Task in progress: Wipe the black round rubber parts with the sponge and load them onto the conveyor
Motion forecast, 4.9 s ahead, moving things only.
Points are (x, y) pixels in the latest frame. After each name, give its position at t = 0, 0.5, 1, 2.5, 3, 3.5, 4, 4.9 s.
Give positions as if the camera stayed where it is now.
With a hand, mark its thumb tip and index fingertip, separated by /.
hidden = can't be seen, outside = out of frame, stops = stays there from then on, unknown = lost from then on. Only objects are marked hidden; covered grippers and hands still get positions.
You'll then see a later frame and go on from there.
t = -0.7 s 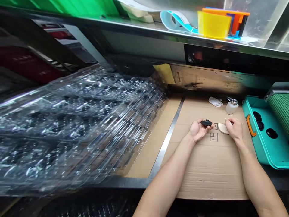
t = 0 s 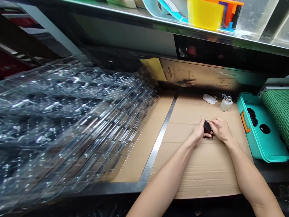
small white cloth: (218, 122) (212, 124) hidden (230, 99) (210, 122) (212, 124) (212, 125) (214, 123)
right hand: (210, 122)/(207, 123) (209, 123)/(208, 125) (212, 124)/(211, 127) (231, 99)/(231, 99) (211, 118)/(210, 120) (210, 124)/(209, 125) (212, 124)/(211, 126) (212, 125)/(211, 128)

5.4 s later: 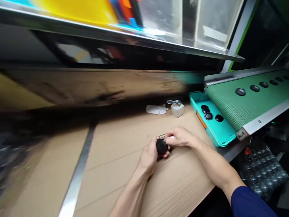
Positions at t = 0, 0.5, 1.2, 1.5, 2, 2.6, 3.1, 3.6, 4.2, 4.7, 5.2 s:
black round rubber part: (162, 146) (164, 145) (161, 143) (155, 140) (162, 141) (164, 141) (147, 136) (147, 135) (139, 133) (132, 131) (132, 131)
black round rubber part: (240, 92) (240, 92) (240, 92) (240, 92) (240, 92) (240, 92) (240, 92) (240, 92) (240, 92) (242, 94) (186, 113)
cream half-round sponge: (178, 134) (178, 134) (178, 134) (178, 134) (178, 134) (178, 134) (178, 134) (175, 131) (165, 139) hidden hidden
small white cloth: (170, 139) (174, 137) (167, 139) (175, 128) (175, 129) (176, 131) (187, 130) (196, 129) stops
left hand: (161, 134)/(169, 142) (163, 135)/(170, 142) (153, 134)/(167, 140) (146, 135)/(163, 136) (153, 133)/(167, 139) (157, 132)/(168, 135) (158, 137)/(132, 125) (152, 134)/(147, 131) (141, 117)/(131, 113) (244, 93)/(239, 90) (188, 108)/(187, 105)
right hand: (168, 139)/(168, 140) (170, 137)/(175, 141) (170, 135)/(170, 138) (171, 127)/(173, 129) (167, 135)/(167, 137) (175, 130)/(175, 131) (186, 122)/(186, 121) (176, 137)/(173, 130) (161, 145)/(164, 137) unknown

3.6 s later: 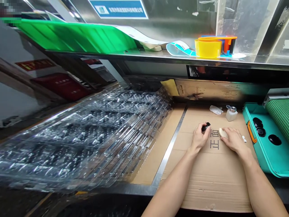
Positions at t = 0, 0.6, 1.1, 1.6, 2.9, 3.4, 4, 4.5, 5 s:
black round rubber part: (205, 127) (201, 124) (197, 121) stops
black round rubber part: outside outside outside (240, 121) hidden (211, 132) stops
cream half-round sponge: (223, 133) (212, 135) hidden hidden hidden (220, 139) (220, 137) (214, 128) (215, 128)
left hand: (209, 128)/(207, 124) (205, 114)/(201, 110) outside (242, 117)/(241, 114) unknown
right hand: (222, 137)/(221, 132) (211, 139)/(213, 134) unknown

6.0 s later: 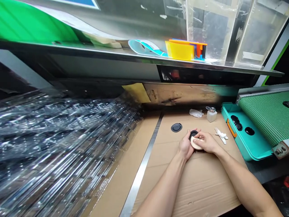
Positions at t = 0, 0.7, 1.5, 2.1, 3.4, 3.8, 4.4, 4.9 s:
black round rubber part: (194, 135) (195, 138) (195, 135) (193, 135) (188, 136) (196, 140) (199, 143) (200, 145)
cream half-round sponge: (196, 143) (198, 134) (200, 134) (196, 134) (206, 140) stops
small white cloth: (221, 135) (221, 135) (221, 135) (221, 135) (218, 129) (199, 134) (200, 135) (201, 137)
left hand: (191, 130)/(198, 128) (194, 132)/(201, 129) (190, 129)/(196, 127) (191, 131)/(196, 127) (182, 130)/(191, 131) (192, 131)/(201, 136) (196, 131)/(202, 143) (198, 132)/(203, 144)
right hand: (196, 138)/(196, 138) (199, 133)/(200, 131) (200, 132)/(200, 130) (196, 136)/(198, 131) (216, 130)/(218, 129) (202, 134)/(200, 134) (200, 138)/(201, 140) (201, 139)/(202, 141)

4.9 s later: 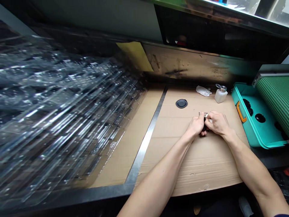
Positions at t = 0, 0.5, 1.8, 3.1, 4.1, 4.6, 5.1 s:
black round rubber part: (205, 125) (205, 124) (198, 116) (190, 121) (176, 133) (168, 139) (168, 139)
black round rubber part: hidden hidden hidden hidden outside (223, 103) (202, 112)
cream half-round sponge: (212, 120) (212, 120) (212, 120) (204, 120) (207, 118) (209, 117) (206, 110)
small white cloth: (207, 116) (207, 115) (224, 110) (230, 118) stops
left hand: (204, 111)/(209, 124) (204, 110)/(209, 126) (195, 104)/(208, 110) (190, 110)/(188, 117) outside (220, 100)/(221, 99) (200, 107)/(206, 108)
right hand: (208, 118)/(208, 121) (208, 118)/(208, 121) (221, 107)/(218, 109) (207, 119)/(209, 113) unknown

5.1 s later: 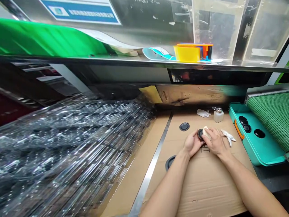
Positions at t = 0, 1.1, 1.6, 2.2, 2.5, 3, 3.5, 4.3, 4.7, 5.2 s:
black round rubber part: (201, 134) (201, 133) (201, 135) (203, 133) (204, 132) (196, 130) (198, 132) (203, 139) (206, 142) (207, 145)
cream half-round sponge: (206, 131) (207, 137) (204, 143) (207, 128) (210, 126) (208, 133) (214, 137) hidden hidden hidden
small white cloth: (228, 137) (228, 137) (228, 137) (228, 137) (228, 137) (228, 137) (223, 131) (205, 135) stops
left hand: (200, 129)/(205, 130) (197, 129)/(203, 127) (199, 130)/(206, 130) (199, 128)/(205, 127) (199, 129)/(204, 128) (191, 126)/(197, 124) (194, 127)/(200, 126) (199, 129)/(209, 138) (202, 130)/(210, 142) (203, 131)/(211, 145)
right hand: (204, 137)/(204, 131) (205, 142)/(206, 133) (204, 137)/(203, 136) (205, 130)/(208, 126) (206, 130)/(210, 126) (206, 134)/(208, 130) (223, 130)/(223, 130) (209, 135)/(208, 138) (208, 138)/(207, 138) (208, 138)/(209, 141)

